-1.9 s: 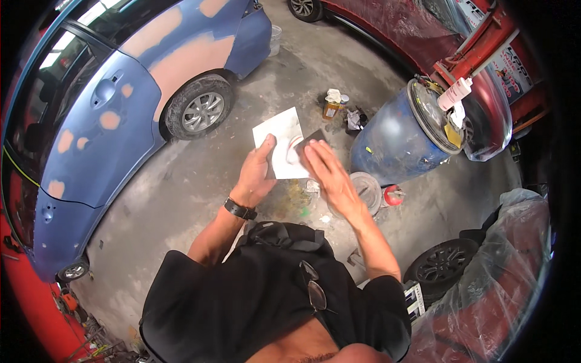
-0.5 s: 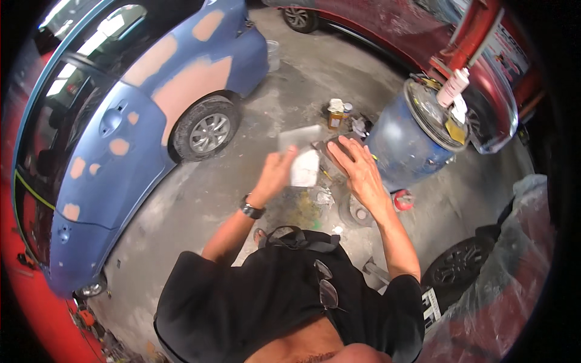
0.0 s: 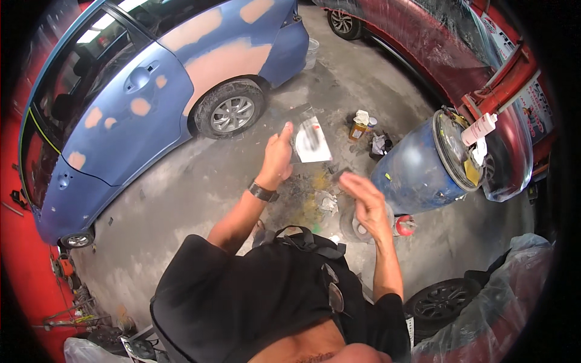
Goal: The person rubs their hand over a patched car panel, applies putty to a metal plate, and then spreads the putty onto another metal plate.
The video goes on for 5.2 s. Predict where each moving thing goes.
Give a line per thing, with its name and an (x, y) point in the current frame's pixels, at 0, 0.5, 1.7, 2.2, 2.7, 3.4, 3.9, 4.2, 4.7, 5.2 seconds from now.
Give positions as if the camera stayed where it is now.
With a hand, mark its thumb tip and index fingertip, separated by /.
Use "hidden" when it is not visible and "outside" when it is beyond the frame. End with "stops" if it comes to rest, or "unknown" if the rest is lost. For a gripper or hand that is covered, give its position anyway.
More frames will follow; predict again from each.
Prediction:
metal putty plate: (309, 141) (312, 159) (334, 165) (326, 152) (323, 146) (321, 155) (322, 124) (310, 101) (261, 69) (279, 61)
metal spreader plate: (341, 180) (347, 167) (382, 172) (345, 196) (344, 158) (352, 171) (342, 129) (336, 93) (297, 79) (305, 62)
left hand: (291, 126)/(303, 134) (304, 149)/(313, 148) (329, 151)/(342, 156) (309, 131)/(315, 155) (314, 137)/(331, 139) (317, 147)/(324, 162) (309, 110)/(320, 118) (303, 89)/(305, 107) (249, 64)/(260, 64) (269, 56)/(275, 57)
right hand: (356, 200)/(341, 181) (352, 186)/(343, 165) (384, 183)/(382, 171) (353, 203)/(337, 193) (343, 182)/(339, 161) (360, 184)/(346, 163) (356, 143)/(344, 121) (343, 110)/(328, 93) (311, 89)/(295, 78) (309, 68)/(298, 58)

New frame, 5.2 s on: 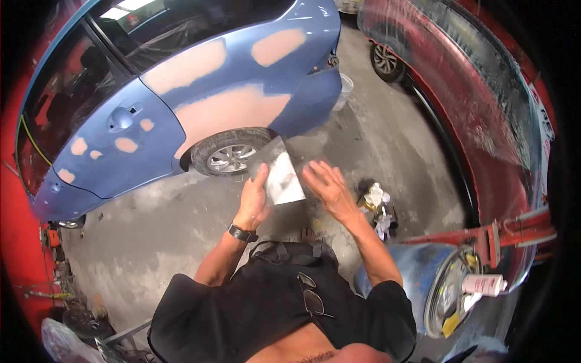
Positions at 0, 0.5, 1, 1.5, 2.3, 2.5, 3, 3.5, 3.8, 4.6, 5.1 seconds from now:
metal putty plate: (276, 172) (310, 154) (308, 160) (312, 159) (316, 159) (320, 159) (345, 152) (363, 118) (375, 88) (374, 61) (381, 53)
metal spreader plate: (314, 178) (346, 152) (342, 158) (321, 173) (346, 157) (369, 144) (366, 141) (390, 114) (387, 108) (392, 75) (394, 71)
left hand: (262, 164)/(273, 159) (302, 144)/(306, 143) (290, 143)/(305, 146) (305, 149)/(307, 168) (302, 147)/(314, 154) (306, 144)/(311, 160) (333, 135)/(334, 151) (358, 111)/(355, 126) (370, 76)/(370, 90) (366, 53)/(371, 60) (377, 50)/(376, 52)
right hand: (317, 187)/(306, 171) (352, 154)/(346, 154) (337, 162)/(334, 148) (330, 184)/(318, 175) (356, 169)/(341, 152) (366, 166)/(355, 146) (382, 155)/(369, 138) (393, 130)/(385, 112) (392, 119)/(382, 109) (395, 79)/(389, 69) (394, 65)/(390, 68)

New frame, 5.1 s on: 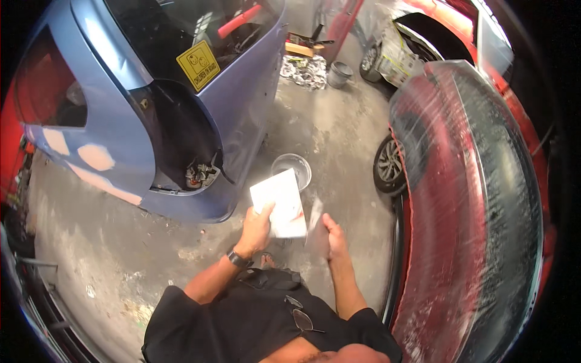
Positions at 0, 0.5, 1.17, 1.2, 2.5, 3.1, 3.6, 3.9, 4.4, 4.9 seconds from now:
metal putty plate: (280, 204) (236, 241) (226, 311) (225, 311) (245, 271) (192, 299) (213, 304) (208, 314) (213, 317) (219, 316)
metal spreader plate: (317, 229) (272, 240) (257, 297) (258, 299) (272, 243) (257, 280) (237, 274) (241, 302) (232, 308) (233, 285)
left hand: (269, 199)/(276, 197) (220, 241)/(230, 236) (224, 317)/(229, 309) (221, 317)/(228, 309) (229, 276)/(237, 268) (177, 309)/(182, 291) (200, 314)/(202, 296) (195, 322)/(218, 319) (204, 325)/(227, 323) (204, 325)/(223, 320)
right hand: (324, 218)/(316, 219) (285, 240)/(272, 232) (268, 313)/(253, 319) (269, 315)/(256, 321) (282, 252)/(268, 251) (274, 294)/(260, 303) (255, 277)/(232, 285) (256, 297)/(234, 305) (246, 307)/(226, 318) (253, 279)/(231, 288)

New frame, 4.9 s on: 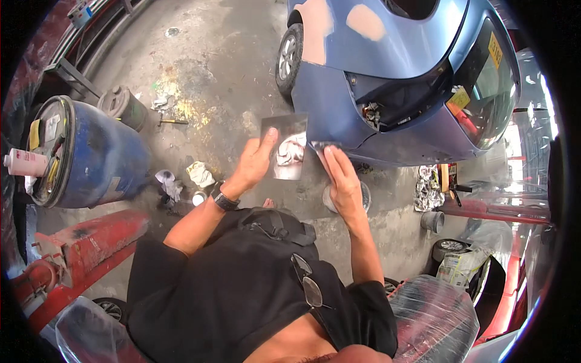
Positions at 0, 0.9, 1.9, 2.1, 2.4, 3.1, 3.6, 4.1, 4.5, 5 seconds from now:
metal putty plate: (285, 146) (321, 151) (241, 197) (212, 221) (200, 251) (185, 289) (135, 262) (157, 266) (183, 255) (242, 264)
metal spreader plate: (323, 156) (354, 177) (281, 205) (245, 231) (242, 266) (215, 326) (180, 277) (219, 262) (222, 266) (268, 281)
left hand: (271, 131)/(276, 152) (317, 150)/(329, 146) (233, 193)/(244, 203) (200, 210)/(216, 215) (183, 242)/(198, 246) (158, 274)/(179, 270) (119, 257)/(133, 253) (142, 260)/(157, 257) (170, 250)/(188, 246) (234, 262)/(236, 268)
right hand: (330, 175)/(324, 154) (357, 183)/(357, 173) (280, 223)/(267, 209) (252, 251)/(239, 238) (256, 276)/(244, 265) (225, 334)/(210, 336) (191, 287)/(180, 275) (219, 266)/(224, 253) (232, 274)/(221, 264) (265, 289)/(255, 282)

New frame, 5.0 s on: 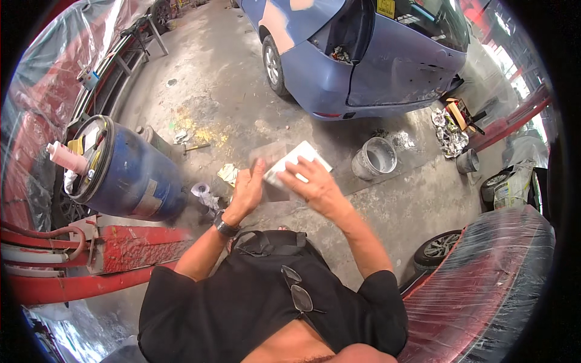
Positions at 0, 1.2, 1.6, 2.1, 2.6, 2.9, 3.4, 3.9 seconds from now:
metal putty plate: (271, 168) (287, 170) (292, 150) (264, 88) (220, 47) (215, 38) (207, 18) (209, 6)
metal spreader plate: (298, 169) (320, 159) (318, 166) (277, 72) (244, 35) (235, 27) (215, 5) (220, 5)
left hand: (261, 161)/(268, 181) (281, 156)/(293, 159) (288, 143)/(285, 168) (251, 83)/(265, 79) (212, 49)/(222, 50) (208, 37)/(216, 40) (198, 16)/(205, 17) (206, 4)/(204, 11)
right hand: (300, 185)/(284, 171) (332, 179)/(327, 158) (319, 182)/(306, 170) (289, 92)/(283, 70) (258, 38)/(245, 31) (240, 32)/(228, 30) (226, 9)/(217, 3) (216, 11)/(212, 6)

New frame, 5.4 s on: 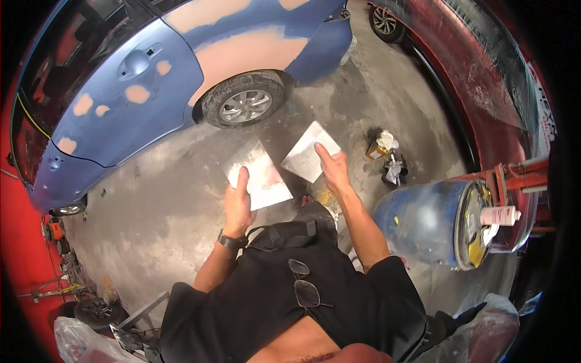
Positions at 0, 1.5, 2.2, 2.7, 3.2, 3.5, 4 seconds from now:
metal putty plate: (258, 174) (337, 235) (331, 233) (337, 236) (333, 250) (321, 230) (342, 251)
metal spreader plate: (310, 152) (363, 285) (372, 248) (370, 243) (351, 263) (354, 271) (371, 249)
left hand: (239, 168)/(252, 166) (324, 232)/(345, 229) (326, 229)/(336, 225) (321, 223)/(332, 220) (329, 246)/(322, 264) (298, 220)/(320, 221) (328, 242)/(341, 235)
right hand: (313, 150)/(312, 149) (357, 302)/(367, 303) (370, 265)/(363, 251) (367, 257)/(363, 246) (349, 275)/(336, 268) (353, 286)/(346, 282) (365, 264)/(362, 256)

